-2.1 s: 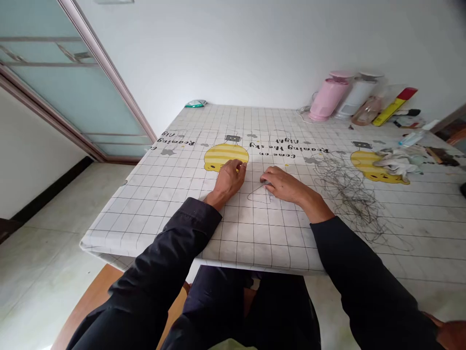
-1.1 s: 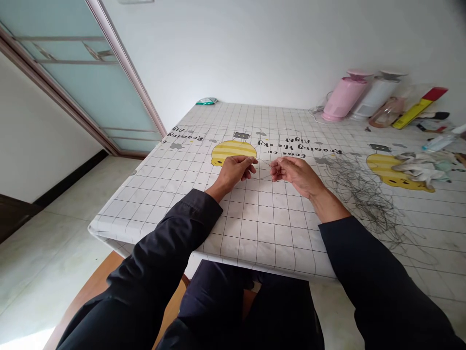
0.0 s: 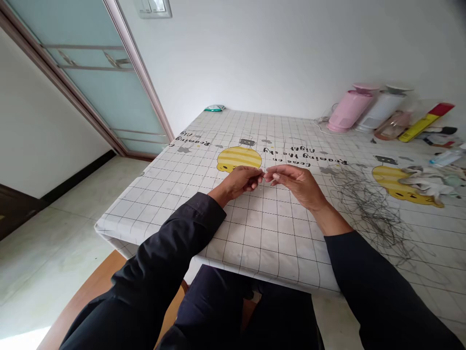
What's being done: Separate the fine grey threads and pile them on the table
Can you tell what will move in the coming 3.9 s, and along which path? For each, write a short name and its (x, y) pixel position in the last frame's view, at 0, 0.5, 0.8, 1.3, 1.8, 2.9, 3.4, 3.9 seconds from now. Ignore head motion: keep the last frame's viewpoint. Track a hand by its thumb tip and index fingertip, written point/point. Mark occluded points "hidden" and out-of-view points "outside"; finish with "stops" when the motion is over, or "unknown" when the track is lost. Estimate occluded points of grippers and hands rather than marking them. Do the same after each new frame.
left hand: (264, 171)/(264, 179) (263, 164)/(266, 169) (267, 172)/(268, 171) (264, 175)/(266, 182) (262, 163)/(260, 170) (258, 164)/(254, 172) (251, 159)/(250, 165) (254, 164)/(251, 171)
right hand: (274, 175)/(267, 172) (273, 173)/(270, 178) (270, 172)/(268, 179) (269, 179)/(268, 183) (279, 170)/(271, 177) (279, 175)/(271, 188) (273, 186)/(274, 193) (274, 182)/(278, 192)

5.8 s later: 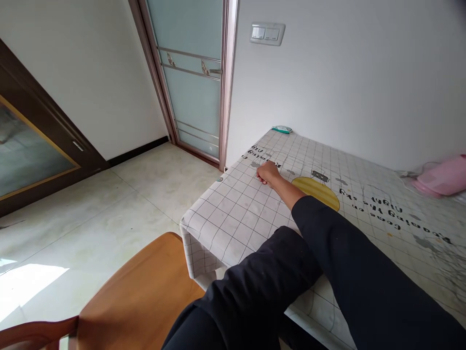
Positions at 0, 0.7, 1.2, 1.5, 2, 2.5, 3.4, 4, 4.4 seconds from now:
fine grey thread: hidden hidden hidden hidden hidden outside (414, 239) (369, 224) (380, 232)
right hand: (250, 169)/(258, 168) (251, 165)/(255, 167) (383, 192)/(383, 197) unknown

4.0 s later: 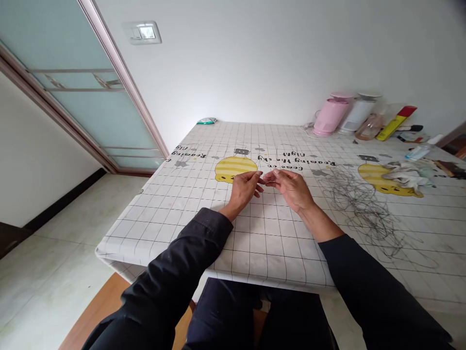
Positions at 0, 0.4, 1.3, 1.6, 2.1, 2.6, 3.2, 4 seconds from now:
left hand: (261, 172)/(264, 175) (266, 182)/(270, 172) (259, 174)/(263, 173) (253, 167)/(257, 168) (252, 166)/(256, 164) (252, 170)/(258, 170) (243, 158)/(238, 147) (254, 172)/(258, 175)
right hand: (273, 169)/(267, 177) (273, 174)/(271, 185) (272, 182)/(269, 186) (271, 182)/(262, 184) (270, 182)/(266, 189) (263, 192)/(261, 197) (278, 177)/(276, 181) (271, 178)/(267, 186)

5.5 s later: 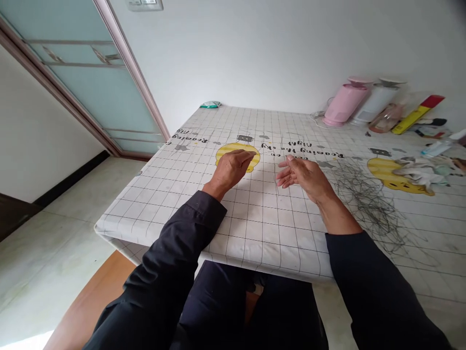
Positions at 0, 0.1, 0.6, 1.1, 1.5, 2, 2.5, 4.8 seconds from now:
fine grey thread: (269, 158) (271, 159) (269, 154) (282, 168) (280, 166) (282, 172) (285, 165) (200, 143)
left hand: (251, 156)/(256, 158) (253, 158)/(258, 161) (255, 157)/(261, 158) (279, 172)/(275, 172) (272, 174)/(277, 176) (278, 181)/(277, 187) (273, 180)/(275, 184) unknown
right hand: (286, 154)/(279, 168) (285, 154)/(281, 166) (275, 154)/(278, 163) (285, 146)/(289, 159) (283, 155)/(286, 164) (285, 153)/(288, 166) (285, 153)/(287, 165) (194, 138)/(198, 139)

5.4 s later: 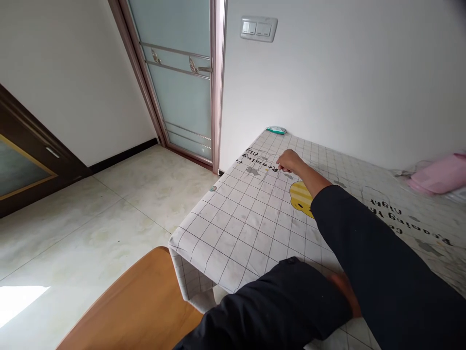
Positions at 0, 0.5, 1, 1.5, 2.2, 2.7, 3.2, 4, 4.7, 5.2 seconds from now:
fine grey thread: hidden hidden hidden hidden hidden (463, 284) outside (405, 240) (373, 246) (382, 248)
right hand: (272, 164)/(275, 164) (329, 187)/(333, 190) outside outside outside outside/(463, 277) outside (405, 244)/(394, 244) (389, 268)/(372, 266) (408, 262)/(383, 266)

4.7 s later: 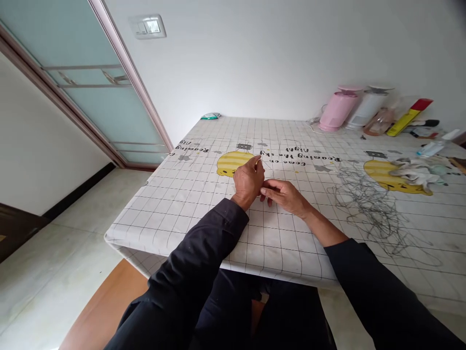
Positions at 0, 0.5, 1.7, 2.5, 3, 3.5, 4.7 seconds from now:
fine grey thread: (262, 181) (267, 179) (284, 173) (290, 174) (281, 166) (273, 172) (271, 177)
left hand: (260, 163)/(261, 158) (261, 163)/(261, 158) (284, 167)/(282, 172) (287, 175)/(289, 176) (273, 165)/(268, 178) (271, 158)/(270, 165) (259, 167)/(254, 178)
right hand: (261, 189)/(260, 194) (267, 180)/(266, 191) (287, 171)/(281, 176) (290, 176)/(290, 177) (292, 165)/(289, 176) (296, 164)/(292, 179) (283, 183)/(279, 189)

